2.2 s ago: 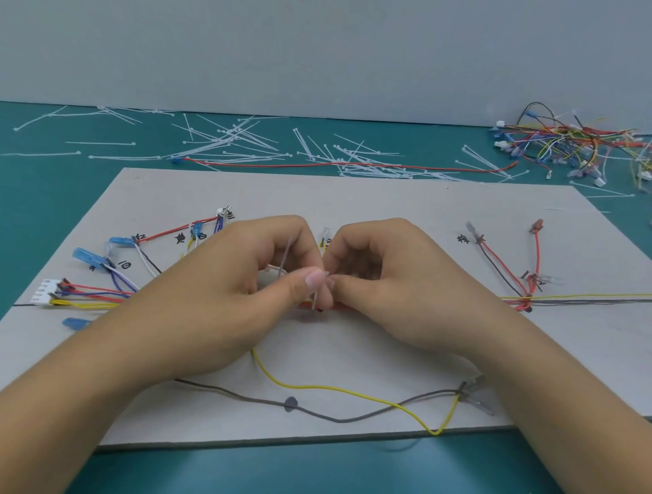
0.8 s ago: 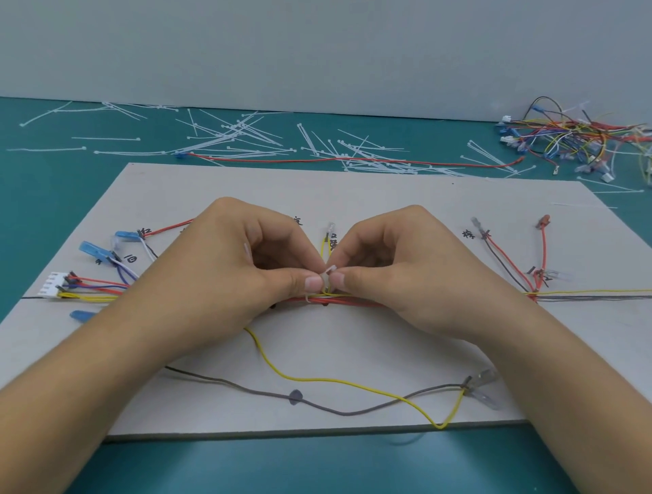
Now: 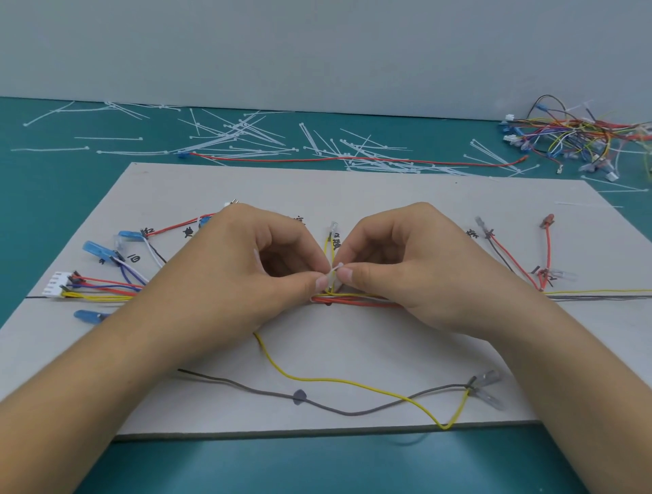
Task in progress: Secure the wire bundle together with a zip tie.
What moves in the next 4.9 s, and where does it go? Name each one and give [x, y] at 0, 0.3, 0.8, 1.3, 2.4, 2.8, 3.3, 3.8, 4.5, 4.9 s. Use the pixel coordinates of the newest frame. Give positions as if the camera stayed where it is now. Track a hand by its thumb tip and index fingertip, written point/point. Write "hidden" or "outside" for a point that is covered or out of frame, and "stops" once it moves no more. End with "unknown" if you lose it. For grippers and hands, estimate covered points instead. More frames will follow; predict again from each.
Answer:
white zip tie: [326, 280] [326, 281] [324, 274] [321, 282] [322, 282] [327, 274] [334, 262] [335, 261] [333, 269] [333, 271]
left hand: [327, 280]/[330, 275] [331, 280]/[332, 275] [335, 281]/[339, 258] [328, 280]/[334, 259] [323, 268]/[321, 280] [323, 275]/[321, 288] [324, 282]/[326, 292] stops
right hand: [341, 271]/[343, 276] [337, 276]/[341, 281] [322, 281]/[338, 279] [331, 275]/[341, 278] [334, 259]/[330, 268] [339, 246]/[338, 255] [344, 229]/[343, 236] [345, 224]/[346, 230] [334, 257]/[340, 269] [345, 251]/[350, 262]

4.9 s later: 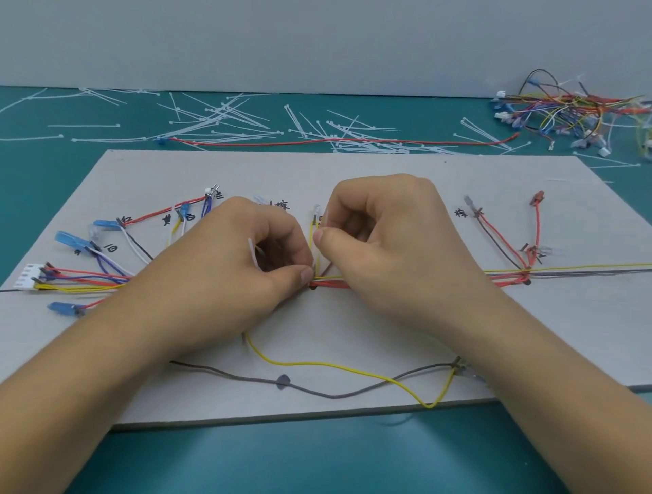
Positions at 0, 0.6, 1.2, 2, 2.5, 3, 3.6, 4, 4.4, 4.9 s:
white zip tie: [317, 255] [317, 248] [317, 248] [247, 240] [236, 242] hidden hidden hidden hidden hidden
white zip tie: hidden hidden hidden hidden hidden hidden [335, 150] [330, 134] [347, 192] [340, 256]
white assembly board: [332, 268] [332, 268] [332, 268] [282, 267] [273, 271] stops
multicolored wire bundle: [317, 282] [319, 281] [321, 282] [258, 280] [250, 284] [314, 289] [293, 287] [296, 287] [316, 294] [316, 294]
left hand: [311, 269]/[307, 276] [312, 279]/[314, 273] [313, 272]/[316, 280] [250, 269]/[266, 262] [239, 283]/[253, 263] [324, 274]/[324, 279] [334, 289]/[341, 297] [329, 279]/[339, 292] [320, 229]/[332, 232] [341, 241]/[338, 253]
right hand: [329, 233]/[334, 245] [370, 194]/[372, 214] [427, 267]/[413, 261] [376, 280]/[372, 285] [367, 279]/[362, 281] [369, 228]/[363, 221] [341, 152]/[332, 149] [336, 105]/[326, 110] [356, 142]/[350, 136] [337, 205]/[327, 204]

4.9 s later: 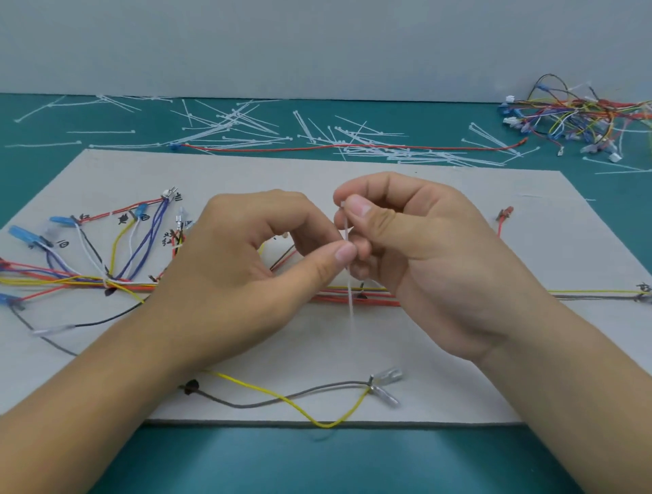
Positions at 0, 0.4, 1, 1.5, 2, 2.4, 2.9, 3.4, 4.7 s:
white zip tie: [348, 263] [339, 268] [335, 277] [331, 279] [380, 219] [369, 225] [354, 251] [356, 262] [364, 268]
multicolored wire bundle: [316, 294] [316, 294] [316, 294] [316, 294] [301, 293] [308, 293] [352, 296] [309, 295] [327, 294]
left hand: [349, 248]/[346, 259] [344, 257]/[340, 270] [345, 260]/[341, 274] [340, 258]/[334, 274] [354, 293]/[352, 295] [348, 293]/[346, 298] [348, 289]/[340, 290] [354, 299]/[355, 302] [376, 319]/[357, 322]
right hand: [346, 212]/[336, 211] [345, 220]/[332, 219] [344, 242]/[335, 232] [343, 244]/[333, 225] [389, 180]/[388, 164] [379, 189]/[372, 175] [352, 214]/[342, 203] [355, 223]/[343, 215] [365, 230]/[346, 230]

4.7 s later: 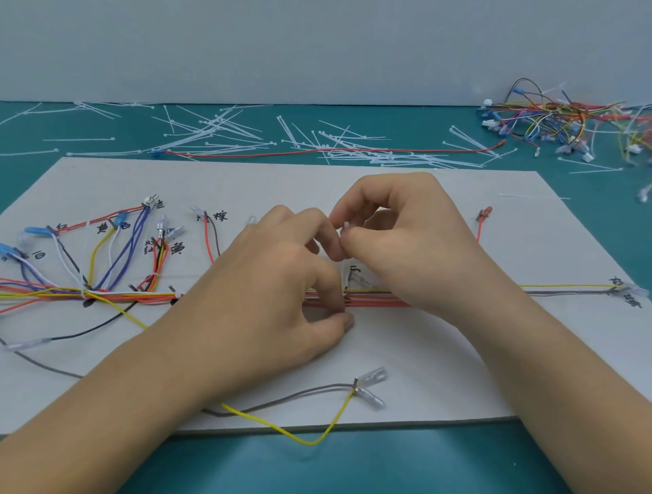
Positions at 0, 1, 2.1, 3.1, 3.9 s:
white zip tie: [346, 271] [344, 270] [333, 285] [343, 277] [342, 272]
multicolored wire bundle: [310, 297] [346, 297] stops
left hand: [360, 321]/[341, 325] [337, 324]/[330, 329] [312, 279]/[332, 285] [337, 274]/[345, 274] [337, 291]/[343, 287]
right hand: [347, 233]/[329, 233] [352, 237]/[330, 234] [346, 260]/[325, 254] [353, 267]/[327, 252] [353, 262]/[334, 255]

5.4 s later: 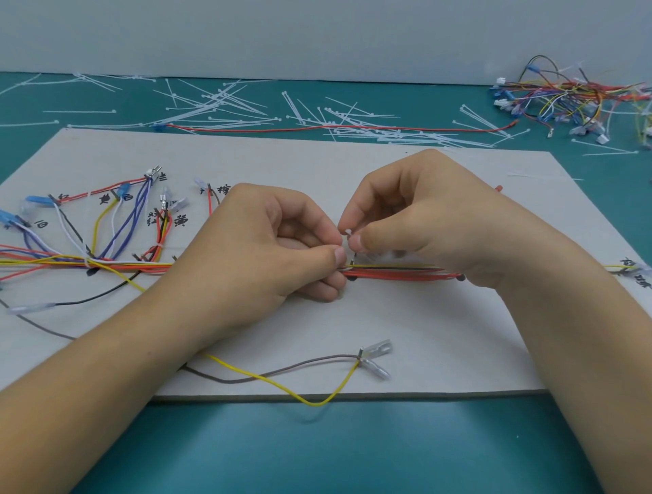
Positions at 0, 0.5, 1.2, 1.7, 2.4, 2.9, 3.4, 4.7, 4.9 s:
left hand: [340, 258]/[335, 256] [340, 259]/[334, 254] [339, 256]/[333, 251] [338, 255]/[332, 241] [336, 257]/[332, 244] [340, 256]/[333, 245] [350, 246]/[338, 249] [349, 246]/[347, 258] [355, 250]/[351, 262]
right hand: [354, 248]/[346, 237] [350, 249]/[345, 241] [352, 237]/[346, 241] [350, 245]/[347, 246] [348, 248]/[351, 244] [352, 245]/[352, 248] [356, 237]/[351, 243] [350, 209]/[342, 219] [346, 203]/[339, 209]

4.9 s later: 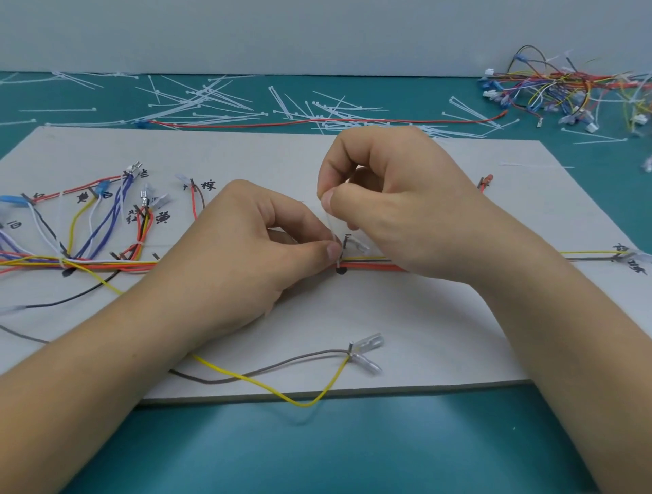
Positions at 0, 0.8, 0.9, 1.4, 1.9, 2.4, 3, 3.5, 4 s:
white zip tie: [334, 234] [333, 223] [333, 214] [338, 221] [338, 218] [342, 219] [345, 222] [341, 221] [332, 215]
left hand: [343, 241]/[339, 254] [344, 261]/[329, 273] [343, 261]/[329, 265] [343, 260]/[328, 269] [342, 261]/[331, 270] [341, 264]/[340, 265] [343, 261]/[341, 266] [344, 258]/[335, 267] [335, 252]/[323, 263]
right hand: [332, 193]/[324, 200] [333, 178]/[332, 185] [336, 174]/[333, 181] [330, 209]/[351, 215] [347, 219]/[365, 216] [364, 236]/[362, 242] [434, 243]/[441, 232] [450, 258]/[460, 268] [448, 244]/[443, 265]

